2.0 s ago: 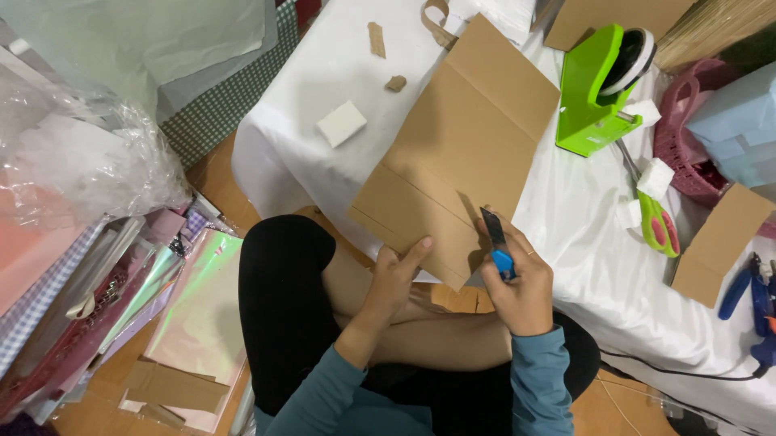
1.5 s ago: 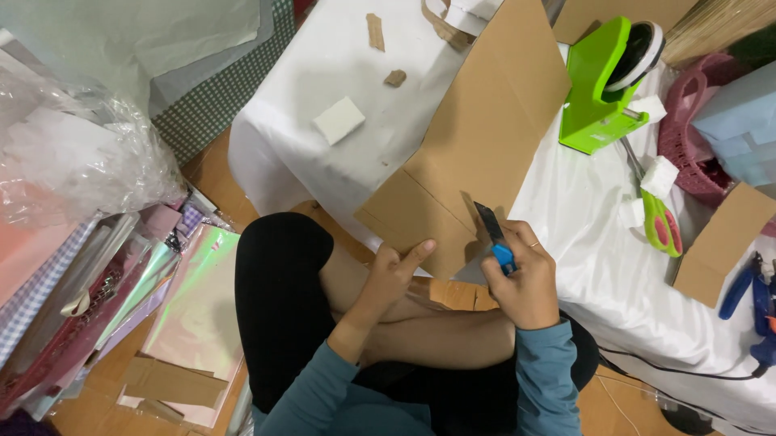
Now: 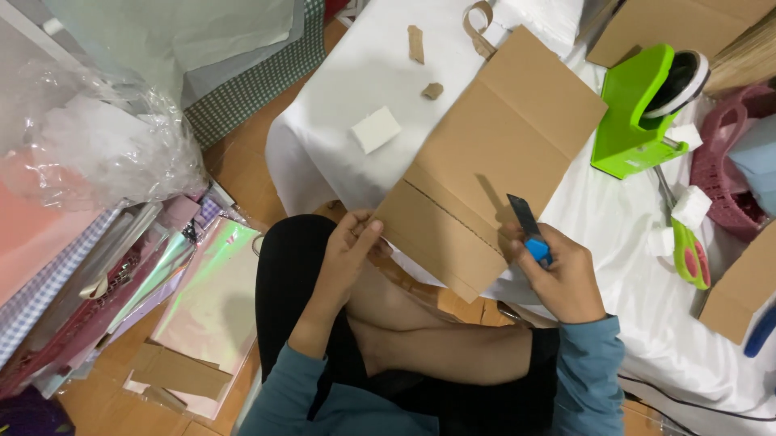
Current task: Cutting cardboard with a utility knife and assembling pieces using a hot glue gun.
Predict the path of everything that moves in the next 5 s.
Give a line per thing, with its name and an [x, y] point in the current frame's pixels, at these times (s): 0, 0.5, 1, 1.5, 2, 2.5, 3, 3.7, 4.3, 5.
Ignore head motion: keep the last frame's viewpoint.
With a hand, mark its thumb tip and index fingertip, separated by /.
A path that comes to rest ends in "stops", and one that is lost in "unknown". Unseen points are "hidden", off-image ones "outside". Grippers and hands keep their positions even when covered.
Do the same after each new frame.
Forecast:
large creased cardboard sheet: [491, 163] [504, 167] [508, 157] stops
blue utility knife: [536, 246] [489, 201] [489, 195] [491, 194] [491, 194] [491, 194] [487, 197] [474, 189] [472, 186] [468, 182]
flat white foam block: [376, 130] [376, 130] [376, 130] [397, 140] [415, 163] [415, 169] [419, 170] [420, 168] [391, 132] [383, 136]
left hand: [378, 222]/[381, 215] [409, 222]/[398, 240] [340, 138]/[338, 126] [395, 158]/[386, 128] [421, 167]/[406, 161] [424, 170]/[407, 168] [427, 172]/[413, 169] [423, 168]/[411, 163] [400, 151]/[400, 123] [451, 215]/[439, 175]
right hand: [507, 241]/[510, 234] [450, 205]/[480, 202] [450, 206]/[483, 201] [454, 210]/[481, 186] [453, 209]/[480, 196] [453, 207]/[483, 200] [452, 206]/[478, 191] [456, 186]/[470, 181] [456, 186]/[472, 178] [463, 186]/[483, 186]

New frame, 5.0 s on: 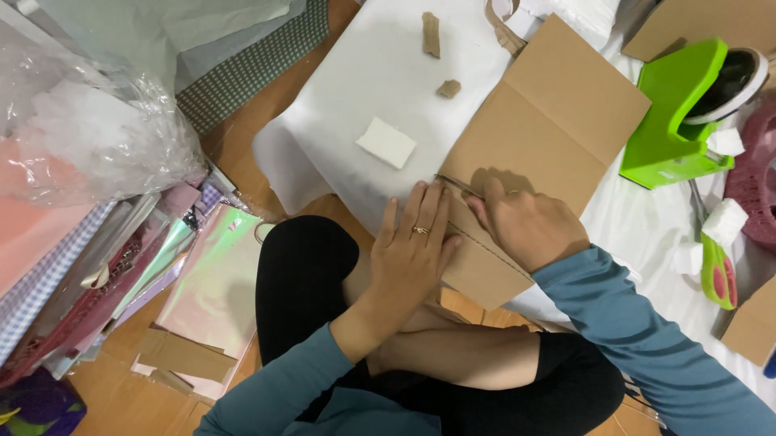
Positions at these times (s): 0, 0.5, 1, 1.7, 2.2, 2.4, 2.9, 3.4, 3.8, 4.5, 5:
blue utility knife: [479, 197] [484, 204] [505, 217] [538, 236] [556, 253] [566, 262] [583, 278] [584, 285] [595, 285] [487, 200] [480, 200]
right hand: [473, 202]/[495, 201] [482, 209]/[504, 210] [502, 223]/[526, 226] [532, 245]/[561, 253] [548, 267]/[579, 258] [558, 275]/[591, 269] [576, 292]/[609, 287] [577, 296]/[608, 292] [587, 298]/[608, 294] [472, 201]/[489, 202] [475, 204]/[488, 199]

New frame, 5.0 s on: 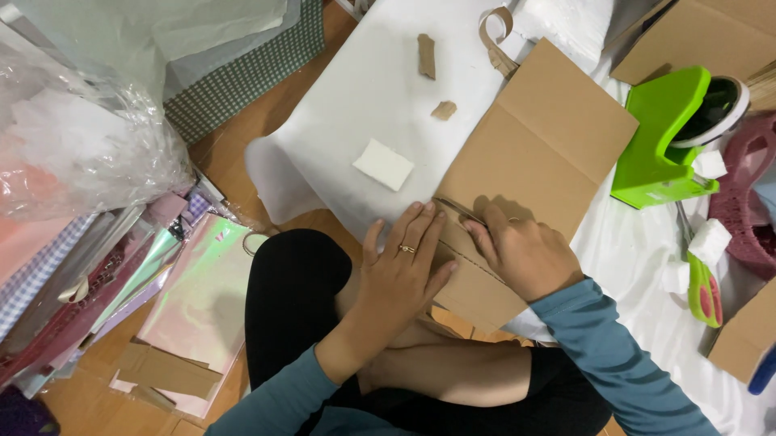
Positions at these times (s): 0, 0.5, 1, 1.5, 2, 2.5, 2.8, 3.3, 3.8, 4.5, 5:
blue utility knife: [478, 222] [479, 220] [482, 224] [497, 235] [525, 254] [548, 269] [558, 279] [575, 295] [582, 301] stops
right hand: [473, 225]/[485, 220] [468, 225]/[489, 225] [474, 229]/[496, 230] [490, 240]/[516, 243] [518, 263]/[547, 269] [538, 281]/[570, 279] [550, 291]/[584, 291] [566, 305]/[599, 305] [573, 313]/[604, 314] [571, 312]/[592, 311] [573, 314]/[592, 313]

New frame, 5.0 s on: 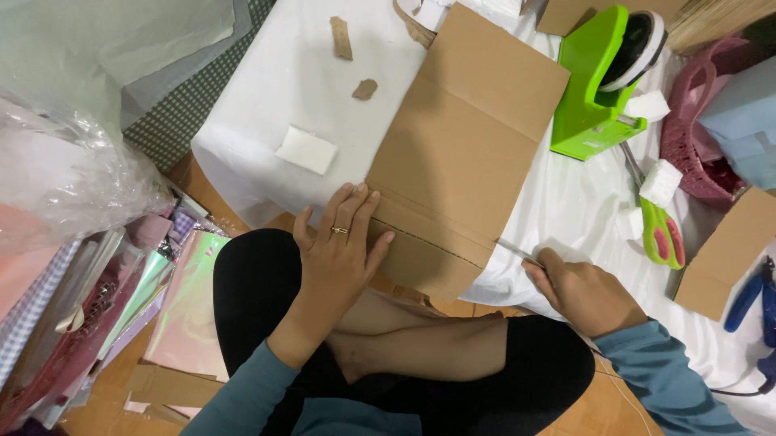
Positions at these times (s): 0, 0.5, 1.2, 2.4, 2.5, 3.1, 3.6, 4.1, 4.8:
large creased cardboard sheet: [453, 153] [453, 153] [451, 172] [444, 190] stops
blue utility knife: [538, 264] [538, 266] [545, 259] [469, 197] [470, 197] [470, 197] [471, 197] [465, 199] [421, 195]
flat white foam block: [306, 150] [306, 150] [306, 150] [311, 158] [309, 161] [353, 177] [352, 178] [357, 178] [360, 176]
left hand: [391, 228]/[376, 197] [388, 231]/[373, 196] [352, 257]/[352, 267] [295, 171]/[294, 135] [295, 177]/[291, 139] [349, 197]/[333, 192] [355, 196]/[334, 194] [357, 192]/[339, 193] [355, 185]/[339, 187]
right hand: [529, 274]/[549, 271] [529, 275]/[550, 273] [541, 267]/[534, 274] [437, 207]/[464, 200] [436, 207]/[465, 200] [435, 204]/[465, 201] [437, 205]/[465, 200] [438, 205]/[463, 197] [397, 195]/[421, 192]

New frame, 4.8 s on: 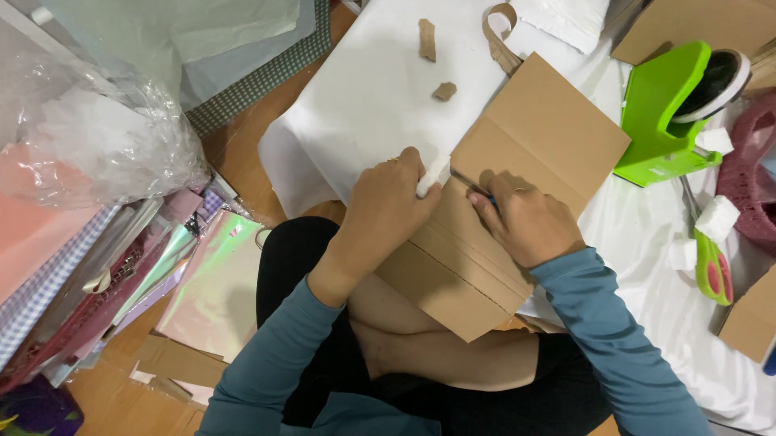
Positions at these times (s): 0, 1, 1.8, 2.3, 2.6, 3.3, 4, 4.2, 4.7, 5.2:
blue utility knife: [490, 199] [487, 195] [486, 196] [511, 212] [526, 224] [557, 252] [594, 283] [594, 284] [628, 298] [562, 225]
flat white foam block: [433, 173] [394, 138] stops
left hand: [433, 180]/[416, 181] [434, 189]/[428, 159] [471, 234]/[452, 194] [470, 241]/[452, 195] [472, 240]/[453, 196] [468, 239]/[456, 191] [468, 239]/[459, 193] [470, 238]/[458, 193] [470, 238]/[458, 195] [468, 236]/[449, 197]
right hand: [469, 196]/[487, 196] [473, 195]/[487, 189] [483, 199]/[503, 198] [505, 217]/[533, 217] [518, 229]/[547, 235] [549, 263]/[580, 255] [584, 292]/[619, 291] [583, 293]/[619, 294] [609, 300]/[625, 304] [556, 217]/[549, 204]

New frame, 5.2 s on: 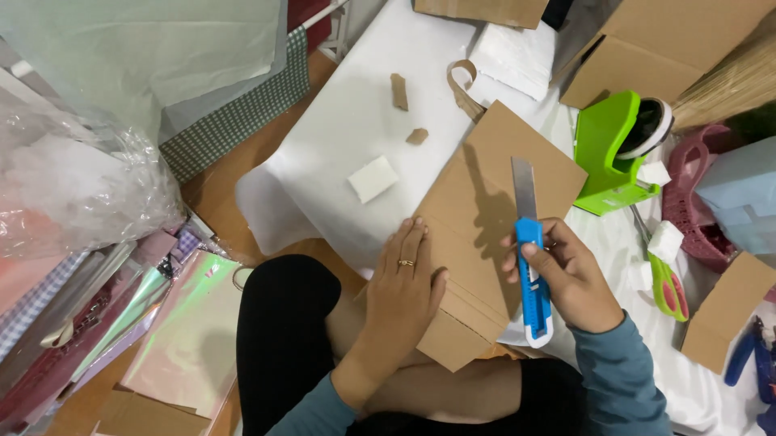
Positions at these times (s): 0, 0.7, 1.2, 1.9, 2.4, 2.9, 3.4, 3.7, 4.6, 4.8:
blue utility knife: [531, 254] [499, 258] [479, 239] [466, 231] [463, 231] [462, 230] [477, 242] [480, 244] [520, 271] [528, 278]
right hand: [525, 247]/[518, 236] [493, 256]/[479, 236] [472, 244]/[464, 236] [456, 235]/[476, 232] [454, 234]/[474, 235] [454, 238]/[478, 234] [470, 250]/[496, 249] [473, 252]/[498, 249] [514, 282]/[532, 284] [524, 286]/[538, 287]

